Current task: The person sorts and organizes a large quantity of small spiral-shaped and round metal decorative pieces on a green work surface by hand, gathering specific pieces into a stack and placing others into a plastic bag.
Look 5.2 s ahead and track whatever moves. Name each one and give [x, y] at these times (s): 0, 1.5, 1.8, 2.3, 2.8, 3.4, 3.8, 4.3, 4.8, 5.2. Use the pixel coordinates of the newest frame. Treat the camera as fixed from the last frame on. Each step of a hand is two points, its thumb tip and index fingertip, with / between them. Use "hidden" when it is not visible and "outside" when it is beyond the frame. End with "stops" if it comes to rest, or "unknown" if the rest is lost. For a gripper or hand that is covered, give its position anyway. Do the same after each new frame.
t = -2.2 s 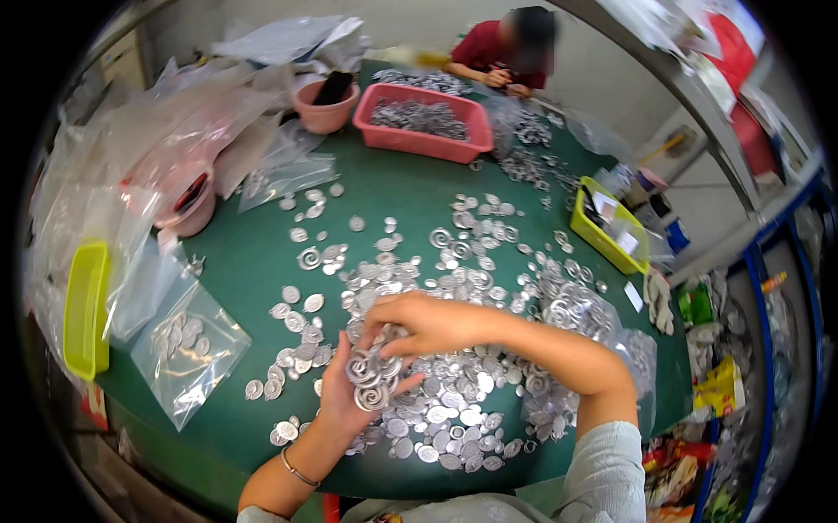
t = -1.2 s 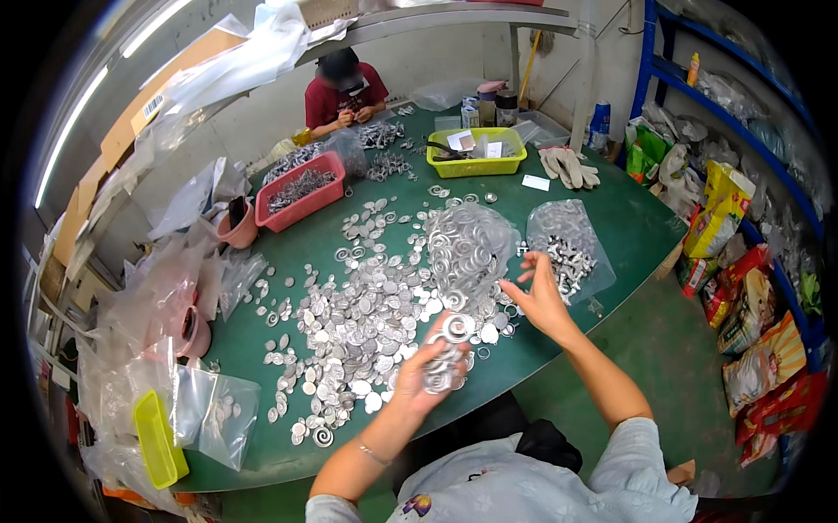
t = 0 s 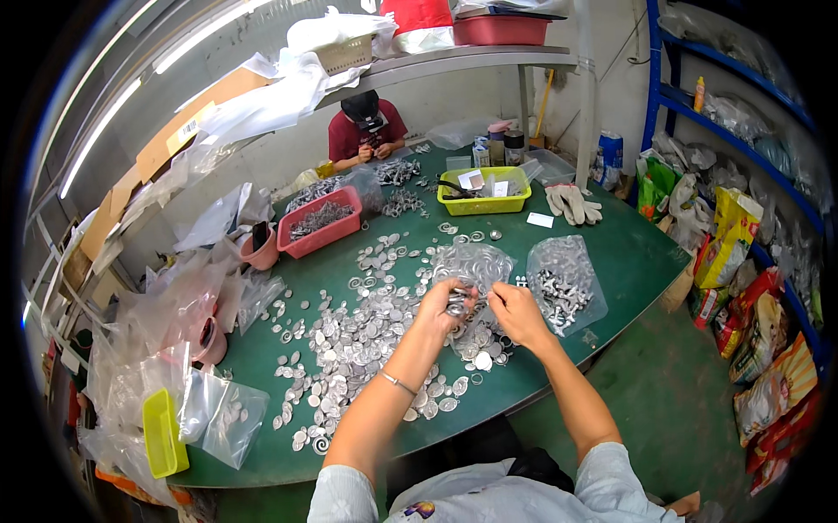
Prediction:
clear plastic bag of spiral pendants: [474, 272] [473, 240] [480, 212] [538, 204] [542, 236] [549, 228] stops
stack of silver spiral pendants: hidden hidden hidden hidden hidden hidden hidden [447, 294] [463, 320] [458, 324]
silver spiral pendant: hidden hidden hidden hidden [476, 235] [476, 235] [476, 243] [475, 253] stops
left hand: [465, 286]/[468, 284] [429, 207]/[433, 234] [442, 160]/[445, 184] [512, 167]/[512, 190] [537, 227]/[538, 241] [494, 315]/[484, 301] [470, 318]/[455, 308] [446, 300]/[440, 296] [455, 311]/[464, 302] [445, 319]/[453, 309]
right hand: [493, 293]/[500, 300] [500, 194]/[502, 216] [514, 155]/[513, 176] [569, 167]/[568, 189] [595, 217]/[594, 232] [474, 254]/[473, 241] [473, 259]/[475, 238] [474, 243]/[471, 239] [469, 265]/[468, 258] [459, 293]/[456, 282]

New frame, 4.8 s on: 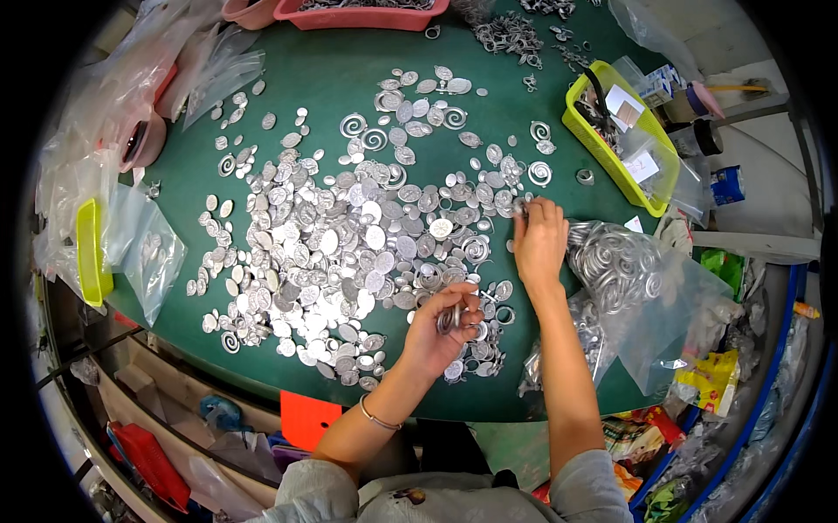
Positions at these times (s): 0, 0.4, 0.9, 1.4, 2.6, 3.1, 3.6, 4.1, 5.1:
stack of silver spiral pendants: [450, 318] [441, 318] [437, 314] [421, 331] [410, 349] [422, 350] [423, 357] [439, 367] [441, 401]
silver spiral pendant: hidden hidden hidden hidden [464, 233] [461, 321] [423, 356] hidden hidden
silver spiral pendant: hidden hidden hidden hidden hidden hidden [481, 304] [462, 348] hidden
left hand: [451, 296]/[470, 291] [432, 296]/[452, 283] [433, 295]/[450, 286] [418, 304]/[432, 293] [408, 325]/[428, 315] [418, 326]/[438, 304] [418, 338]/[430, 312] [438, 348]/[451, 333] [456, 395]/[461, 406]
right hand: [521, 217]/[529, 207] [477, 255]/[487, 239] [464, 252]/[470, 244] [460, 293]/[462, 283] [468, 243]/[468, 223] [475, 308]/[471, 290] [504, 311]/[509, 287] [485, 339]/[486, 330] [470, 337]/[472, 333]

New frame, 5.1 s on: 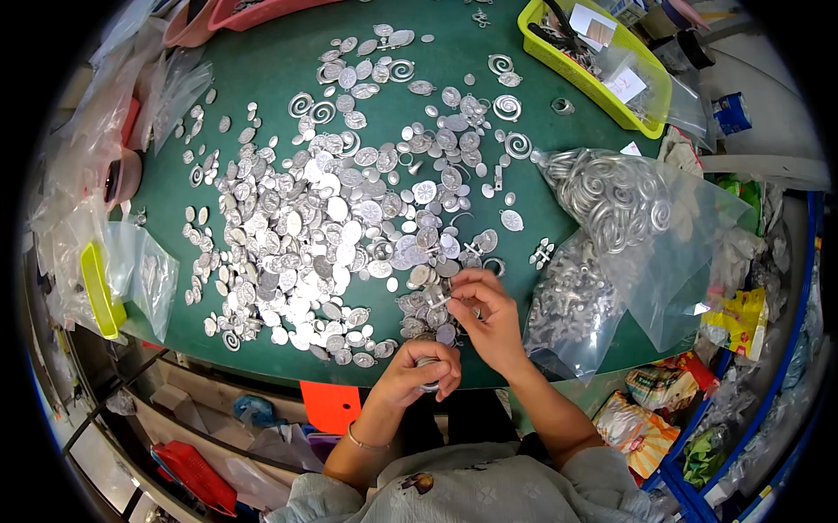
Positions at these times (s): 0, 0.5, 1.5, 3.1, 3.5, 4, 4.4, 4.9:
stack of silver spiral pendants: [428, 373] [445, 381] [432, 300] [390, 182] [370, 179] [344, 181] [347, 203] [351, 214]
silver spiral pendant: [517, 145] [517, 145] [485, 179] hidden hidden hidden hidden hidden
silver spiral pendant: [507, 107] [507, 107] [507, 107] [407, 188] hidden hidden hidden hidden
silver spiral pendant: [500, 64] [500, 64] [500, 64] [443, 81] [368, 171] hidden hidden hidden
silver spiral pendant: [401, 71] [401, 71] [401, 71] [401, 71] [406, 69] [344, 172] hidden hidden
silver spiral pendant: hidden hidden [328, 70] [328, 70] [328, 70] [328, 70] [328, 70] [344, 79]
left hand: [443, 365]/[452, 376] [466, 384]/[484, 371] [435, 268]/[453, 251] [370, 158]/[394, 136] [343, 161]/[372, 141] [310, 175]/[342, 144] [316, 195]/[348, 169] [332, 206]/[359, 183]
right hand: [457, 298]/[459, 294] [496, 279]/[503, 264] [479, 179]/[482, 159] [449, 81]/[458, 71] [406, 77]/[415, 63] [338, 78]/[340, 63] [348, 81]/[352, 67] [363, 75]/[369, 59]

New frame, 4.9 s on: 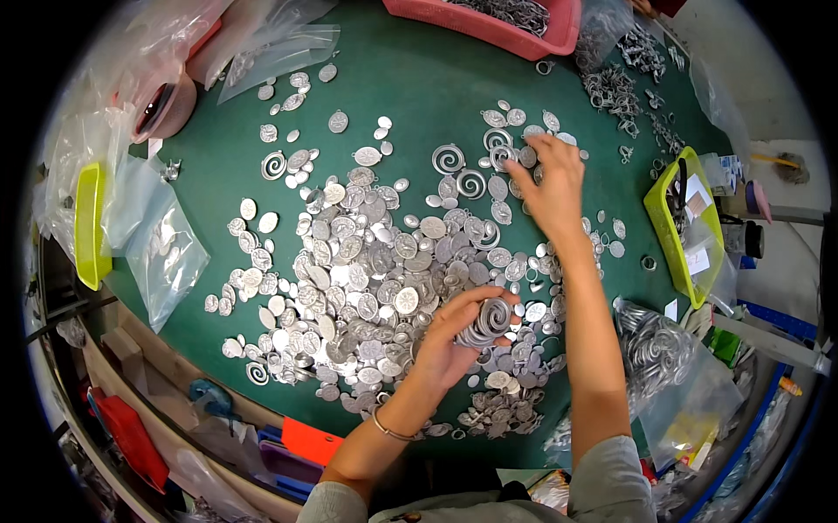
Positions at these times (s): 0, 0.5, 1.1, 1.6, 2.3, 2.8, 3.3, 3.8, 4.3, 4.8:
stack of silver spiral pendants: [484, 322] [472, 291] [457, 287] [464, 317] [435, 318] [457, 359] [449, 381] [491, 448] [478, 455] [436, 463]
silver spiral pendant: [504, 158] [479, 278] hidden hidden hidden hidden hidden hidden hidden hidden
silver spiral pendant: [496, 140] [496, 140] [478, 269] hidden hidden hidden hidden hidden hidden hidden
silver spiral pendant: [470, 183] [470, 183] [470, 183] [485, 204] [438, 308] hidden hidden hidden hidden hidden
silver spiral pendant: [448, 160] [448, 160] [448, 160] [448, 160] [451, 166] [502, 321] hidden hidden hidden hidden
silver spiral pendant: hidden hidden hidden hidden hidden hidden hidden hidden [478, 401] [482, 438]
left hand: [469, 307]/[497, 290] [442, 281]/[476, 252] [421, 282]/[459, 251] [419, 294]/[471, 282] [417, 306]/[469, 274] [452, 354]/[480, 312] [432, 369]/[459, 341] [478, 431]/[496, 396] [483, 443]/[505, 424] [429, 452]/[450, 433]
right hand: [518, 160]/[530, 147] [501, 186]/[511, 178] [484, 226]/[486, 198] [485, 204]/[496, 188] [451, 168]/[462, 153] [498, 313]/[491, 294] [479, 287]/[485, 267] [520, 452]/[530, 437] [523, 419]/[531, 403] [456, 383]/[458, 377]

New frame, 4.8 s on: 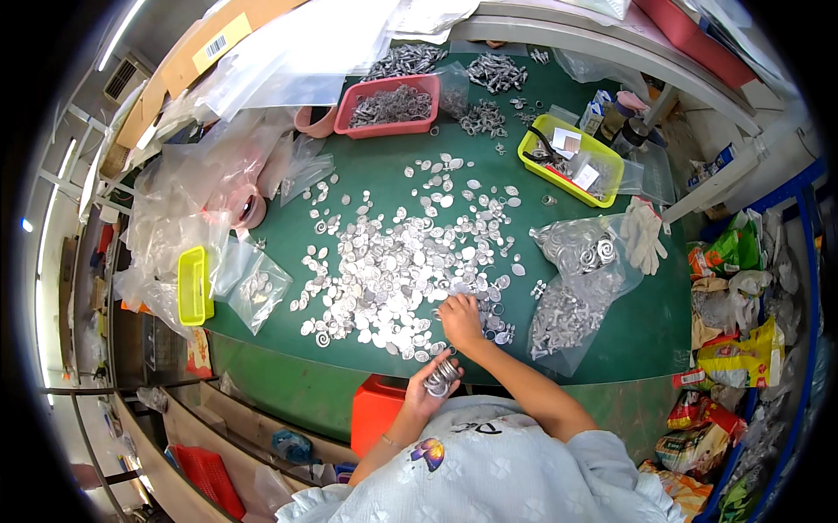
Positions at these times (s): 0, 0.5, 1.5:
stack of silver spiral pendants: [441, 378] [458, 364] hidden
silver spiral pendant: [454, 333] [463, 358] hidden
left hand: [431, 363]/[447, 353] [447, 347]/[469, 342] [600, 246]/[593, 229]
right hand: [441, 317]/[442, 312] [469, 351]/[470, 339] [538, 357]/[536, 352]

